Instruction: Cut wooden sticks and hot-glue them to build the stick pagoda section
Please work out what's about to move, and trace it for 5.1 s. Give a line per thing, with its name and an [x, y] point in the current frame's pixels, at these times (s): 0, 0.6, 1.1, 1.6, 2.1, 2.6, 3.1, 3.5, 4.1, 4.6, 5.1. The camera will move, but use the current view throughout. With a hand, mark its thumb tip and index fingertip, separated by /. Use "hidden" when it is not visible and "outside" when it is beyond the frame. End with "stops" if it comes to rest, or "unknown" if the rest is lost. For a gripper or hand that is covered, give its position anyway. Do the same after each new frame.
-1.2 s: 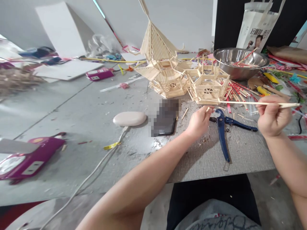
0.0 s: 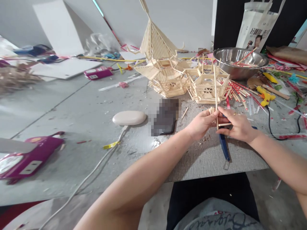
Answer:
long wooden stick: [216, 96] [219, 91] [196, 76] [229, 91] [249, 96] [248, 99] [237, 109] [230, 107] [234, 108] [234, 107] [228, 102]
bundle of short wooden sticks: [213, 111] [216, 115] [201, 104] [218, 118] hidden hidden hidden [218, 124] hidden hidden [217, 124]
short wooden stick: [225, 125] [226, 126] [238, 99] hidden hidden hidden hidden hidden hidden hidden hidden
left hand: [221, 111]/[222, 116] [225, 116]/[228, 121] [210, 104]/[211, 109] [227, 120]/[225, 127] [228, 126]/[228, 123] [226, 126]/[222, 131] [221, 128]/[215, 133] [222, 130]/[212, 133] [222, 130]/[213, 133] [220, 129]/[213, 131] [219, 130]/[214, 131]
right hand: [217, 133]/[216, 108] [218, 128]/[218, 104] [235, 104]/[236, 98] [224, 115]/[221, 114] [222, 123]/[221, 123] [221, 123]/[221, 122] [216, 126]/[218, 128] [216, 127]/[217, 128] [216, 126]/[217, 127] [216, 127]/[218, 126] [218, 123]/[217, 124]

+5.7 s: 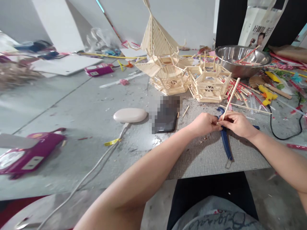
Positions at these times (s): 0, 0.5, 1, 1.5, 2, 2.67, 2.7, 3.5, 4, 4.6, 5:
long wooden stick: [230, 101] [227, 97] [219, 95] [230, 99] [238, 101] [242, 98] [241, 98] [213, 88] [215, 90] [227, 89] [237, 95]
bundle of short wooden sticks: [219, 123] [218, 122] [216, 121] [219, 125] hidden hidden hidden [216, 110] [218, 113] [219, 117] [223, 122]
blue pipe cutter: [224, 133] [224, 133] [224, 133] [224, 133] [224, 133] [224, 133] [224, 133] [224, 133] [224, 133] [228, 123] [228, 120]
left hand: [221, 129]/[213, 131] [220, 126]/[213, 129] [222, 124]/[216, 128] [223, 130]/[216, 133] [222, 130]/[215, 134] [223, 127]/[218, 131] [223, 127]/[218, 132] [224, 113]/[222, 116] [226, 115]/[225, 120] [224, 122]/[223, 126] [228, 128]/[227, 131]
right hand: [219, 122]/[220, 125] [221, 119]/[223, 119] [220, 118]/[219, 117] [217, 125]/[219, 124] [218, 126]/[222, 127] [220, 123]/[222, 125] [220, 122]/[222, 124] [218, 126]/[225, 98] [220, 123]/[223, 99] [240, 124]/[236, 122] [237, 118]/[237, 117]

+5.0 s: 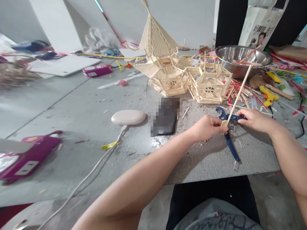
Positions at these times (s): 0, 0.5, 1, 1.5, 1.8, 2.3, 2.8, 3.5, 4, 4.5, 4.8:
long wooden stick: [238, 96] [226, 78] [240, 82] [238, 85] [222, 75] [229, 84] [238, 95] [239, 81] [262, 91] [250, 90] [227, 82]
bundle of short wooden sticks: [224, 125] [222, 116] [225, 120] [226, 122] [220, 114] [222, 118] [224, 123] [225, 119] [232, 126] [231, 127] [218, 114]
blue pipe cutter: [229, 123] [233, 97] [238, 101] [242, 102] [246, 99] [249, 98] [249, 101] [256, 96] [269, 107] [270, 107] [276, 104]
left hand: [229, 130]/[228, 133] [229, 123]/[228, 124] [230, 127]/[231, 129] [231, 129]/[232, 131] [226, 121]/[227, 122] [226, 125]/[227, 127] [228, 131]/[227, 133] [228, 123]/[228, 127] [235, 130]/[238, 131] [235, 133]/[236, 135] [223, 119]/[221, 122]
right hand: [238, 120]/[238, 119] [237, 106]/[236, 102] [242, 108]/[235, 109] [242, 112]/[225, 113] [239, 115]/[232, 107] [241, 113]/[235, 104] [242, 116]/[231, 106] [233, 111]/[268, 87] [235, 114]/[237, 101] [238, 116]/[240, 105] [247, 109]/[252, 104]

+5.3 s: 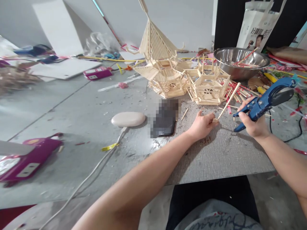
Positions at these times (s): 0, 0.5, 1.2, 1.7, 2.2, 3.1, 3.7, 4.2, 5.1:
long wooden stick: [228, 102] [226, 95] [221, 83] [232, 81] [239, 92] [241, 91] [239, 89] [236, 89] [240, 87]
bundle of short wooden sticks: [215, 121] [214, 118] [209, 109] [210, 110] hidden hidden hidden hidden hidden
blue pipe cutter: [264, 102] [262, 101] [232, 108] [230, 111] [225, 114] stops
left hand: [217, 124]/[216, 123] [216, 122]/[213, 125] [210, 114]/[209, 119] [210, 113]/[209, 118] [211, 113]/[212, 115] [211, 112]/[210, 117] [211, 114]/[212, 116] [211, 114]/[213, 117] [213, 115]/[213, 118]
right hand: [239, 113]/[244, 108] [240, 112]/[243, 105] [236, 119]/[236, 101] [231, 122]/[234, 104] [229, 124]/[229, 107] [228, 124]/[228, 109] [230, 124]/[229, 113] [230, 125]/[231, 118] [232, 124]/[228, 112]

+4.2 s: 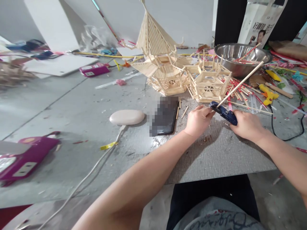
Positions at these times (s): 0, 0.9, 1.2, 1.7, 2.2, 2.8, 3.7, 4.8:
long wooden stick: [238, 86] [242, 84] [242, 84] [239, 86] [243, 96] [241, 84] [250, 105] [236, 98]
blue pipe cutter: [225, 113] [227, 112] [227, 113] [225, 111] [227, 112] [227, 113] [228, 113] [234, 105]
left hand: [212, 112]/[213, 115] [214, 113]/[214, 116] [214, 112]/[213, 117] [213, 112]/[214, 115] [213, 113]/[217, 114] [215, 113]/[211, 119] [214, 113]/[217, 114] [224, 126]/[224, 130]
right hand: [231, 123]/[232, 116] [233, 122]/[229, 110] [232, 122]/[231, 113] [231, 122]/[229, 108] [233, 123]/[228, 106] [232, 123]/[230, 113] [235, 125]/[226, 106] [229, 117]/[222, 111]

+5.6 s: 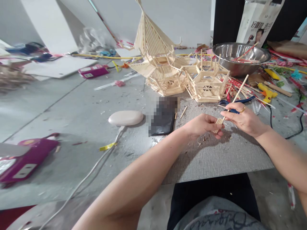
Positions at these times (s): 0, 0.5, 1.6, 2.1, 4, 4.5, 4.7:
long wooden stick: [235, 99] [234, 100] [219, 80] [217, 81] [215, 101] [218, 105] [219, 110]
bundle of short wooden sticks: [218, 125] [218, 124] [211, 110] [210, 110] hidden hidden hidden
blue pipe cutter: [232, 105] [232, 105] [234, 107] [233, 107] [236, 110] stops
yellow hot glue gun: [267, 93] [267, 93] [267, 93] [267, 93] [266, 90] [273, 78] [277, 69]
left hand: [226, 127]/[224, 130] [226, 128]/[223, 131] [214, 113]/[213, 117] [213, 113]/[212, 118] [205, 113]/[202, 119] [207, 113]/[207, 116] [209, 109]/[211, 109]
right hand: [229, 118]/[220, 115] [228, 119]/[220, 116] [232, 117]/[240, 108] [234, 112]/[239, 109] [266, 95]/[273, 98] unknown

